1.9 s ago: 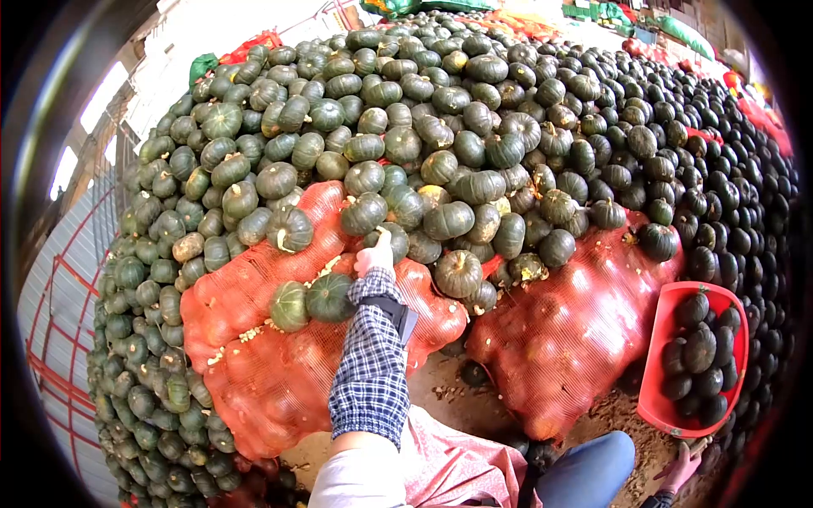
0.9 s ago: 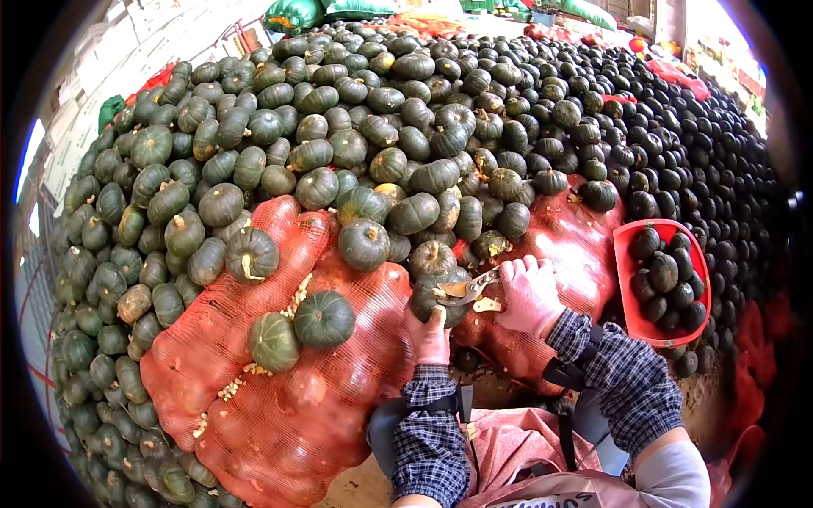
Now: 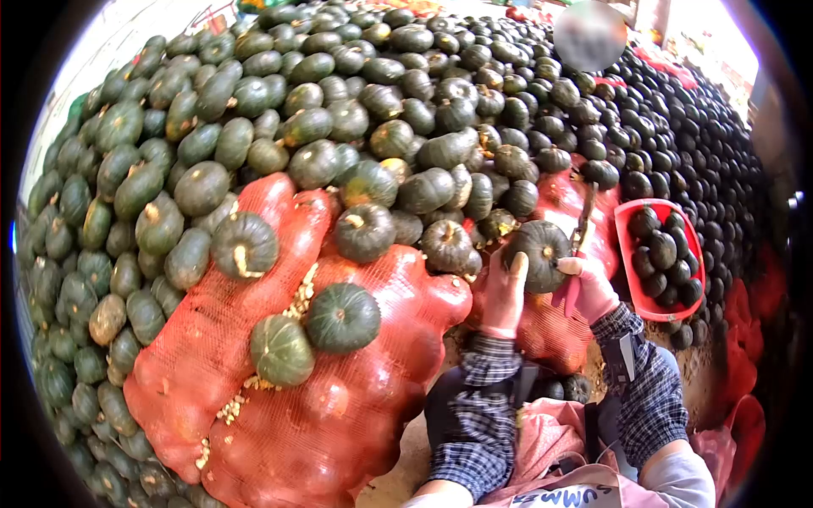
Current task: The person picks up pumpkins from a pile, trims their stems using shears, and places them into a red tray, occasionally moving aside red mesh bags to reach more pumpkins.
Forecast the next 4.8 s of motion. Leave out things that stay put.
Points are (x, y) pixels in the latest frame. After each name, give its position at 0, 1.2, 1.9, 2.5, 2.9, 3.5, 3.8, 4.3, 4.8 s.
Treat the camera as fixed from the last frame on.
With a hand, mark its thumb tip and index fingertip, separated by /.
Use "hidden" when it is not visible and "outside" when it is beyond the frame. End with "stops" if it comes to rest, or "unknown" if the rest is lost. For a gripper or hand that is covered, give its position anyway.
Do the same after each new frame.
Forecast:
pink-handled shears: (581, 237) (668, 297) (576, 296) (541, 284) (601, 249) (666, 199) (663, 213) (594, 259) (574, 278)
dark green pumpkin: (539, 255) (670, 302) stops
dark green pumpkin: (365, 232) (517, 264) (542, 304) (518, 306) (587, 251) hidden hidden hidden hidden
dark green pumpkin: (403, 227) (403, 227) (403, 227) (403, 227) (404, 223) (407, 216) (408, 213) (508, 256) (537, 298)
left hand: (519, 253)/(511, 245) (464, 271)/(492, 249) (479, 311)/(521, 277) (468, 302)/(498, 283) (493, 241)/(470, 229) (435, 213)/(391, 225) (436, 213)/(386, 208) (539, 276)/(476, 237) (564, 321)/(505, 268)
right hand: (563, 264)/(551, 256) (676, 306)/(684, 288) (590, 317)/(601, 281) (563, 288)/(567, 266) (589, 255)/(576, 254) (675, 201)/(674, 194) (672, 225)/(676, 211) (600, 269)/(610, 251) (589, 278)/(597, 244)

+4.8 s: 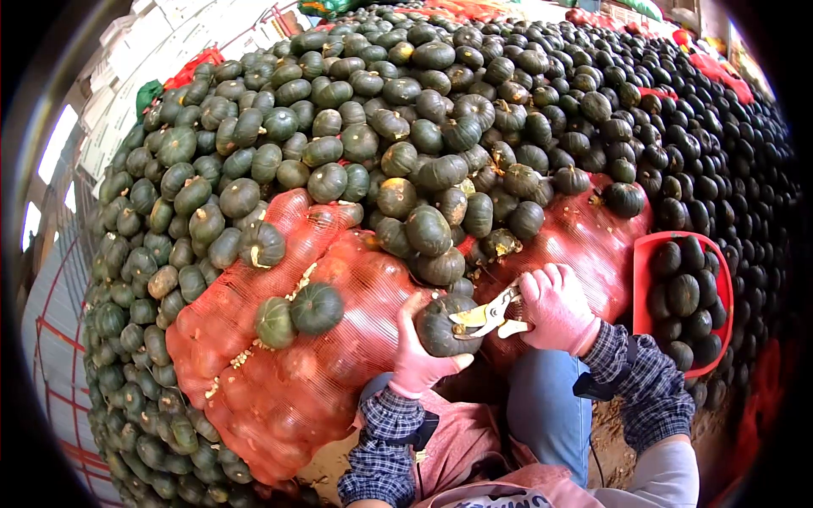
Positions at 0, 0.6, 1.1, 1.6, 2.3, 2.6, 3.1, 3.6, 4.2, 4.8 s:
pink-handled shears: (493, 315) (476, 303) (634, 295) (737, 274) (656, 323) (592, 391) (565, 397) (532, 403) (432, 383) (350, 311)
dark green pumpkin: (448, 325) (439, 337) (610, 291) hidden hidden hidden hidden hidden hidden hidden
left hand: (469, 353)/(421, 293) (447, 348)/(425, 320) (534, 314)/(504, 280) (455, 351)/(444, 322) (370, 248)/(355, 221) (190, 297)/(186, 263) unknown
right hand: (515, 318)/(528, 285) (486, 317)/(499, 297) (619, 299)/(617, 289) (732, 276)/(744, 281) (645, 347)/(648, 328) (590, 413)/(584, 390) (668, 230)/(667, 167) (546, 449)/(573, 384) (429, 411)/(429, 398) (324, 297)/(330, 305)

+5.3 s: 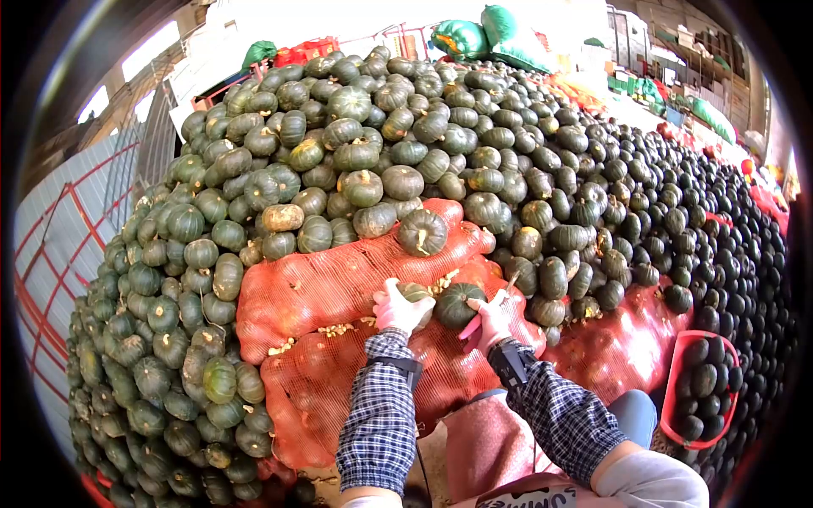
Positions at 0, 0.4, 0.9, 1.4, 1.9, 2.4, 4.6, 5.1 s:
pink-handled shears: (495, 305) (538, 320) (591, 364) (631, 415) (643, 398) (685, 443) (707, 474) hidden
light green pumpkin: (413, 305) (398, 312) (525, 378) (586, 361) (609, 376) (655, 380) (676, 476) hidden
dark green pumpkin: (460, 306) (501, 315) (557, 356) (608, 386) (613, 408) (673, 435) hidden hidden
left hand: (430, 300)/(391, 279) (363, 309)/(391, 289) (512, 346)/(538, 338) (569, 352)/(599, 350) (600, 358)/(619, 372) (653, 372)/(656, 379) (685, 460)/(680, 463) (653, 415)/(654, 422)
right hand: (470, 299)/(484, 295) (520, 320)/(511, 306) (565, 381)/(576, 329) (605, 412)/(638, 381) (631, 401)/(625, 399) (680, 441)/(674, 431) (699, 475)/(694, 470) unknown

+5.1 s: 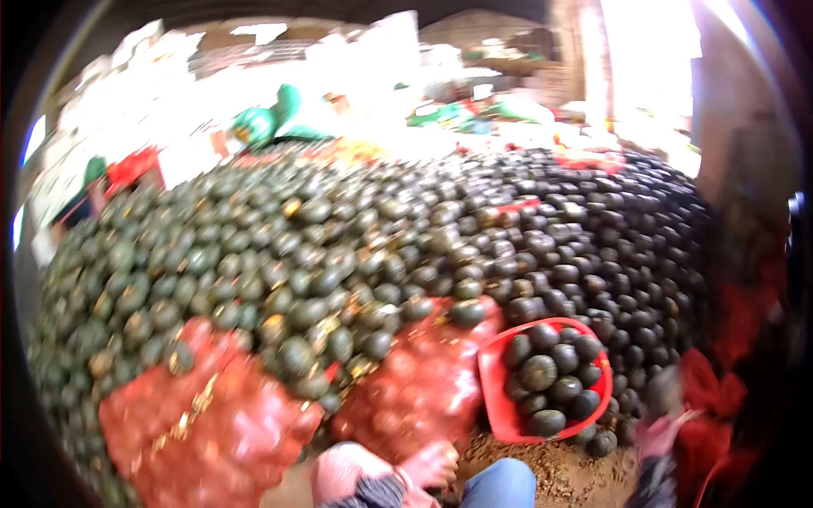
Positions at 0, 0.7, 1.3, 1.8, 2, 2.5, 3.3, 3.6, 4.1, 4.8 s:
pink-handled shears: (671, 419) (450, 407) (389, 445) (361, 477) (348, 479) (339, 468) (291, 438) (181, 416) (202, 436) (204, 426)
dark green pumpkin: hidden (106, 382) (106, 382) (106, 382) (106, 382) (105, 383) (129, 417) (162, 427) (179, 453) (195, 446)
left hand: (442, 450)/(453, 453) (215, 448)/(203, 436) (165, 365)/(162, 362) (89, 361)/(88, 360) (122, 376)/(111, 368) (106, 378)/(91, 383) (137, 418)/(113, 415) (176, 431)/(138, 420) (189, 460)/(154, 441) (179, 451)/(158, 423)
right hand: (686, 391)/(677, 390) (460, 379)/(443, 390) (387, 438)/(376, 451) (339, 470)/(341, 483) (329, 472)/(332, 484) (320, 465)/(326, 476) (288, 455)/(294, 436) (193, 430)/(188, 396) (211, 440)/(211, 421) (203, 444)/(201, 448)

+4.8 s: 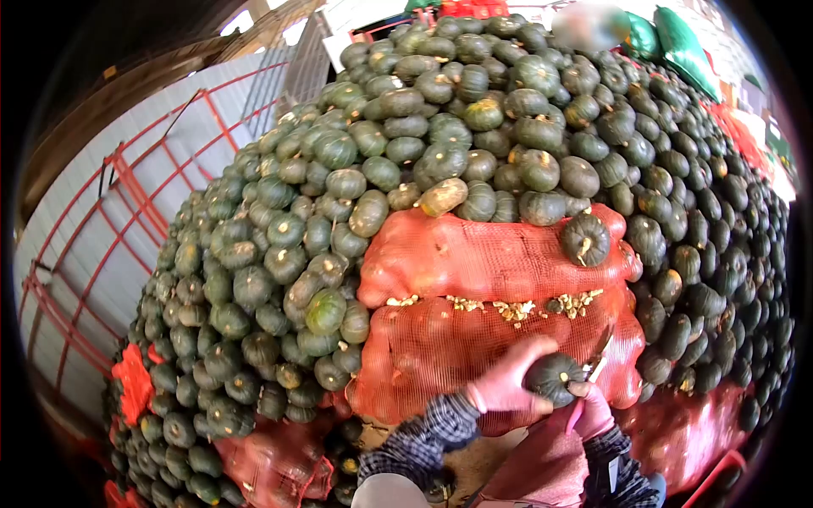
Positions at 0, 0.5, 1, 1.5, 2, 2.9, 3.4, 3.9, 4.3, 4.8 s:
pink-handled shears: (593, 371) (711, 480) hidden hidden (691, 502) hidden (681, 493) (691, 469) (703, 455) (697, 465)
dark green pumpkin: (555, 380) (691, 466) outside outside stops
green pumpkin with an orange patch: hidden hidden hidden (680, 473) (662, 467) hidden hidden hidden hidden hidden
left hand: (546, 389)/(546, 334) (457, 148)/(451, 136) (619, 279)/(626, 266) (688, 448)/(700, 457) (671, 435)/(675, 452) (665, 454)/(659, 449) (662, 311)/(654, 308) (687, 283)/(683, 249) (719, 262)/(718, 243) (719, 277)/(720, 250)
right hand: (574, 390)/(558, 384) (697, 474)/(695, 469) outside outside (680, 507)/(690, 505) unknown

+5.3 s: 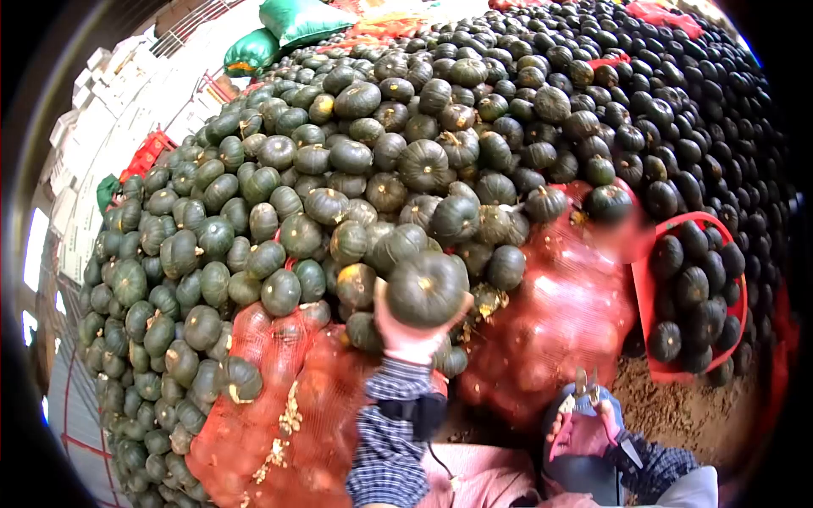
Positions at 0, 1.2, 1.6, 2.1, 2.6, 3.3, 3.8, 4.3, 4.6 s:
pink-handled shears: (584, 400) (674, 323) (737, 276) (678, 337) (560, 394) (567, 388) (568, 377) stops
dark green pumpkin: (427, 290) (643, 335) hidden hidden hidden hidden hidden hidden hidden
large green pumpkin: (401, 322) (401, 322) (401, 322) (404, 324) (461, 340) (513, 364) (549, 346) stops
green ribbed pumpkin: hidden hidden hidden (489, 304) (489, 304) (489, 304) (494, 297) (499, 298) (519, 296)
left hand: (379, 278)/(421, 261) (544, 380)/(524, 353) (467, 372)/(456, 356) (403, 306)/(366, 300) (469, 347)/(449, 322) (507, 354)/(500, 341) (496, 312)/(481, 284) (499, 316)/(484, 280) (504, 291)/(519, 278)
right hand: (601, 392)/(567, 405) (649, 343)/(671, 331) (736, 293)/(751, 279) (669, 352)/(654, 336) (556, 398)/(542, 402) (568, 388)/(549, 389) (564, 387)/(547, 384) (559, 388)/(542, 385) (556, 388)/(541, 385)

